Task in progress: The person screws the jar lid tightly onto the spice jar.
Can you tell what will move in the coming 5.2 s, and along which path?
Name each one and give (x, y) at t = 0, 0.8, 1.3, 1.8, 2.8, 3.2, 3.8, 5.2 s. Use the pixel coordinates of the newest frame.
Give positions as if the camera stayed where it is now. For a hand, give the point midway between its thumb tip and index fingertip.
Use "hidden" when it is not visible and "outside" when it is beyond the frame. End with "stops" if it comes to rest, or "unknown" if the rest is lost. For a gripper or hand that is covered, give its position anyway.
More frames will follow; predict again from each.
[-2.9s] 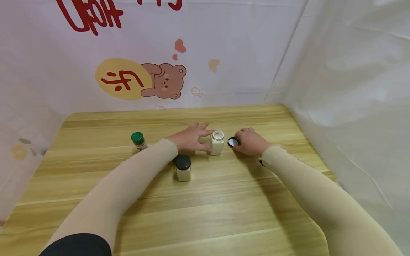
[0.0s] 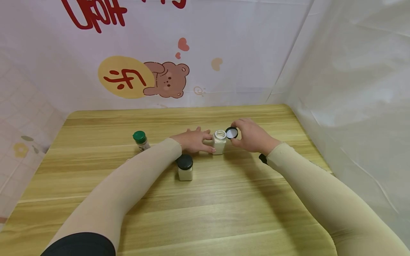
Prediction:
black jar lid with white liner: (231, 132) (229, 131) (225, 132) (222, 133) stops
right hand: (233, 135) (229, 134) (226, 134) (223, 136) (221, 136) (220, 135) (221, 136) (217, 138)

